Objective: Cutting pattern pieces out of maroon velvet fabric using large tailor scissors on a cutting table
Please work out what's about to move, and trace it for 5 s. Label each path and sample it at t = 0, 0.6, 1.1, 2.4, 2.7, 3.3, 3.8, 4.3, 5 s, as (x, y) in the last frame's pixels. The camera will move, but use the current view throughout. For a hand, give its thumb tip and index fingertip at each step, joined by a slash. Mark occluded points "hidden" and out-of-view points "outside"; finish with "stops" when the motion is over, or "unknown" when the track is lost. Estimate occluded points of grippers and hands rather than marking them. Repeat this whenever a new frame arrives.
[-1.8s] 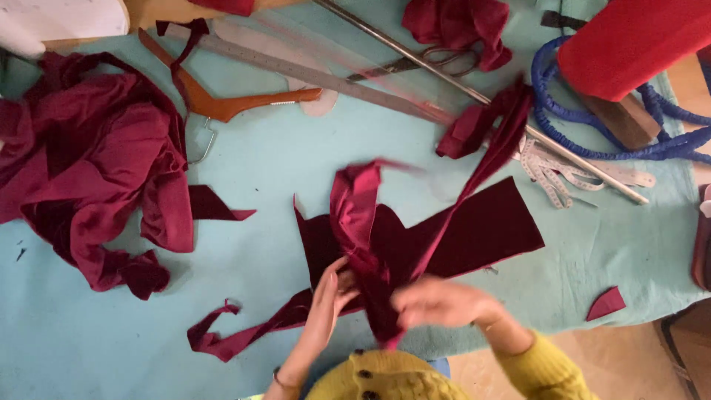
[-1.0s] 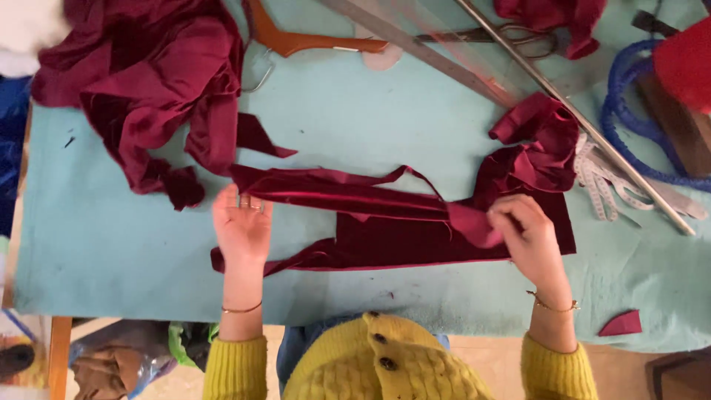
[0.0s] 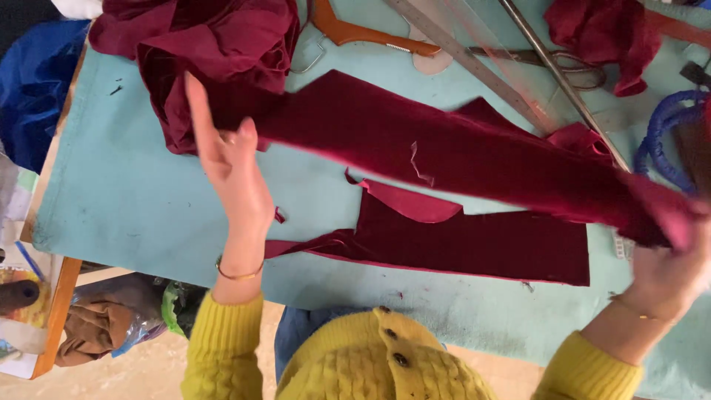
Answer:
long irregular maroon velvet piece: (428, 150) (415, 149) (425, 161) (430, 168) (437, 168) (419, 226) (405, 222) (418, 213) (424, 178)
maroon velvet panel with thin tail: (450, 242) (450, 242) (450, 242) (196, 173) (220, 175) stops
left hand: (249, 121)/(190, 85) (296, 183)/(275, 162) (278, 186)/(275, 176) (155, 109)/(144, 95) (329, 207)/(339, 193) (300, 163)/(302, 169) (303, 173)/(300, 177) (297, 139)/(286, 155) (286, 194)/(275, 198)
right hand: (641, 203)/(652, 190) (523, 241)/(534, 218) (583, 236)/(570, 250) (588, 233)/(567, 246) (591, 244)/(585, 253) (631, 228)/(630, 210) (577, 220)/(579, 209) (617, 205)/(611, 203) (564, 252)/(565, 240)

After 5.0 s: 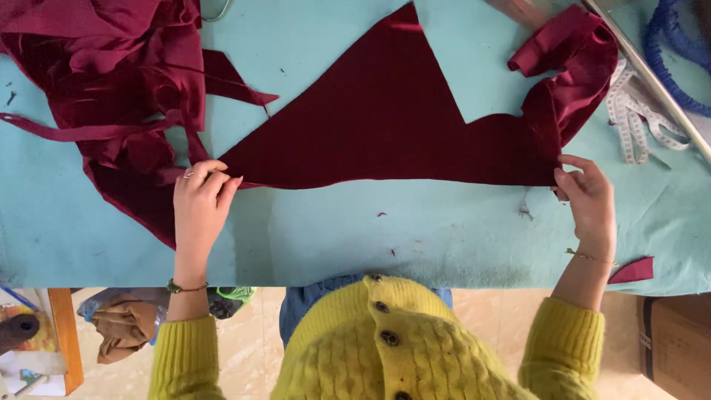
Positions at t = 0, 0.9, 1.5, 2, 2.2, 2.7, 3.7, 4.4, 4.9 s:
long irregular maroon velvet piece: (389, 122) (381, 118) (377, 111) (376, 110) (375, 109) (376, 120) (383, 144) (377, 145) (390, 153)
left hand: (237, 177)/(226, 184) (338, 175)/(337, 174) (359, 166)/(353, 168) (366, 171)/(360, 169) (358, 166)/(351, 171) (294, 192)/(286, 175) (208, 193)/(196, 190) (234, 188)/(216, 171) (252, 189)/(230, 165)
right hand: (561, 172)/(561, 158) (388, 192)/(392, 169) (373, 182)/(386, 165) (385, 167)/(392, 166) (392, 166)/(399, 169) (491, 163)/(514, 146) (530, 212)/(546, 206) (508, 162)/(513, 152) (539, 119)/(563, 103)

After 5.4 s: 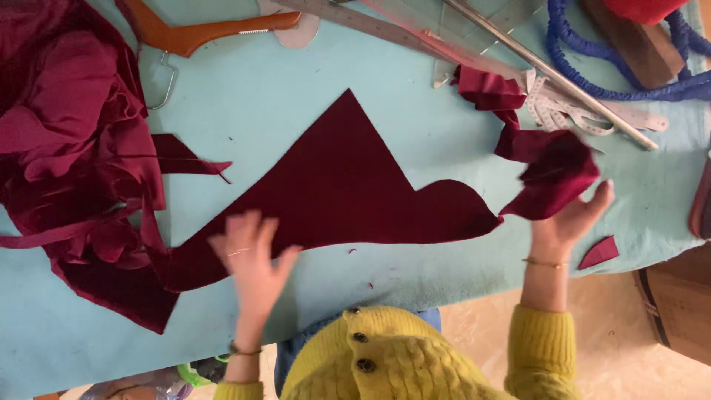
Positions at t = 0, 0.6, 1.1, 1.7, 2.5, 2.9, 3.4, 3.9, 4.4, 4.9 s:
long irregular maroon velvet piece: (350, 189) (338, 200) (332, 207) (228, 144) (352, 174) (372, 197) (381, 201) (361, 182) (261, 64) (374, 190)
left hand: (291, 244)/(265, 220) (351, 248)/(345, 246) (227, 243)/(231, 231) (90, 190)/(48, 159) (278, 269)/(273, 254) (321, 260)/(316, 249) (336, 159)/(330, 146) (293, 142)/(289, 147) (145, 57)/(121, 104) (317, 257)/(319, 259)
right hand: (606, 182)/(587, 166) (429, 206)/(416, 193) (517, 147)/(524, 123) (649, 51)/(646, 26) (638, 185)/(653, 177) (627, 200)/(645, 186) (505, 170)/(511, 148) (528, 149)/(537, 147) (624, 40)/(621, 34) (546, 188)/(542, 179)

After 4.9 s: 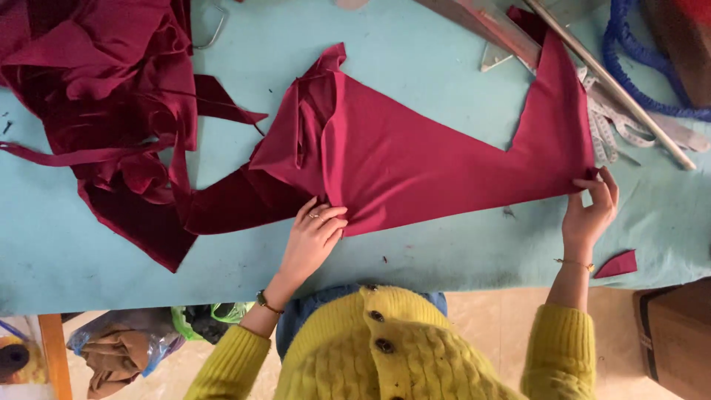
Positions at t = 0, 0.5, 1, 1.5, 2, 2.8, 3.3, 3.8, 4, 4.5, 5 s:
long irregular maroon velvet piece: (405, 167) (412, 181) (408, 184) (402, 184) (405, 181) (409, 179) (410, 179) (407, 180) (406, 178) (405, 181) (411, 156)
left hand: (340, 223)/(342, 225) (339, 240)/(340, 242) (288, 203)/(285, 177) (205, 168)/(203, 126) (290, 167)/(284, 141) (390, 241)/(409, 234) (360, 248)/(376, 233) (349, 250)/(365, 236) (350, 250)/(364, 242) (351, 241)/(332, 226) (330, 175)/(316, 171)
right hand: (580, 191)/(577, 181) (590, 208)/(588, 198) (581, 218)/(570, 202) (577, 212)/(571, 201) (580, 212)/(574, 200) (579, 213)/(575, 202) (577, 211)/(573, 200) (577, 213)/(574, 200) (578, 210)/(574, 199) (588, 200)/(594, 194) (625, 155)/(636, 167)

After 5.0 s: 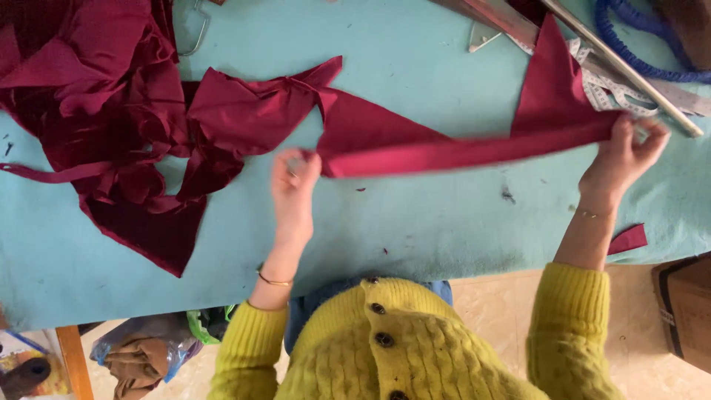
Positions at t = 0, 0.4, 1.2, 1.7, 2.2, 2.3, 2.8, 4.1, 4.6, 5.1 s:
long irregular maroon velvet piece: (400, 144) (397, 156) (392, 198) (395, 190) (388, 193) (387, 194) (387, 190) (378, 186) stops
large tailor scissors: hidden hidden hidden hidden outside outside outside (536, 322) (505, 278) (511, 291)
left hand: (318, 169)/(304, 167) (299, 204)/(287, 195) (313, 247)/(309, 234) (294, 139)/(290, 115) (252, 79)/(238, 70) (251, 78)/(237, 69) (251, 80)/(236, 71) (286, 159)/(267, 147) stops
right hand: (622, 125)/(634, 137) (578, 164)/(600, 156) (569, 196)/(580, 190) (548, 75)/(554, 58) outside outside outside (551, 332)/(512, 308) (509, 285)/(490, 267) (517, 281)/(503, 301)

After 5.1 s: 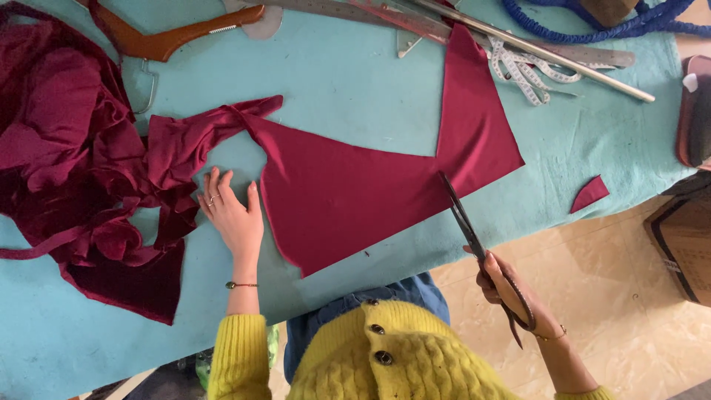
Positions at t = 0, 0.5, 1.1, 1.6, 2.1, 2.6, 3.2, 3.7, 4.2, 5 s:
long irregular maroon velvet piece: (350, 193) (350, 193) (350, 193) (350, 193) (328, 193) (320, 197) (329, 200) (334, 200) stops
large tailor scissors: (484, 258) (474, 242) (470, 243) (495, 236) (425, 276) (418, 281) (422, 309) (399, 301) (400, 302) (409, 301)
left hand: (254, 186)/(232, 175) (254, 187)/(232, 175) (254, 187)/(233, 176) (252, 189)/(234, 180) (259, 196)/(254, 201) (246, 195)/(244, 191) (277, 260)/(274, 254) (314, 283)/(304, 279) (330, 274)/(326, 269) (329, 274)/(326, 270)
right hand: (487, 246)/(481, 269) (479, 237)/(461, 251) (478, 230)/(459, 252) (503, 231)/(472, 234) (434, 276)/(410, 270) (429, 288)/(400, 276) (443, 319)/(418, 306) (412, 311)/(386, 303) (413, 314)/(389, 301) (426, 313)/(399, 299)

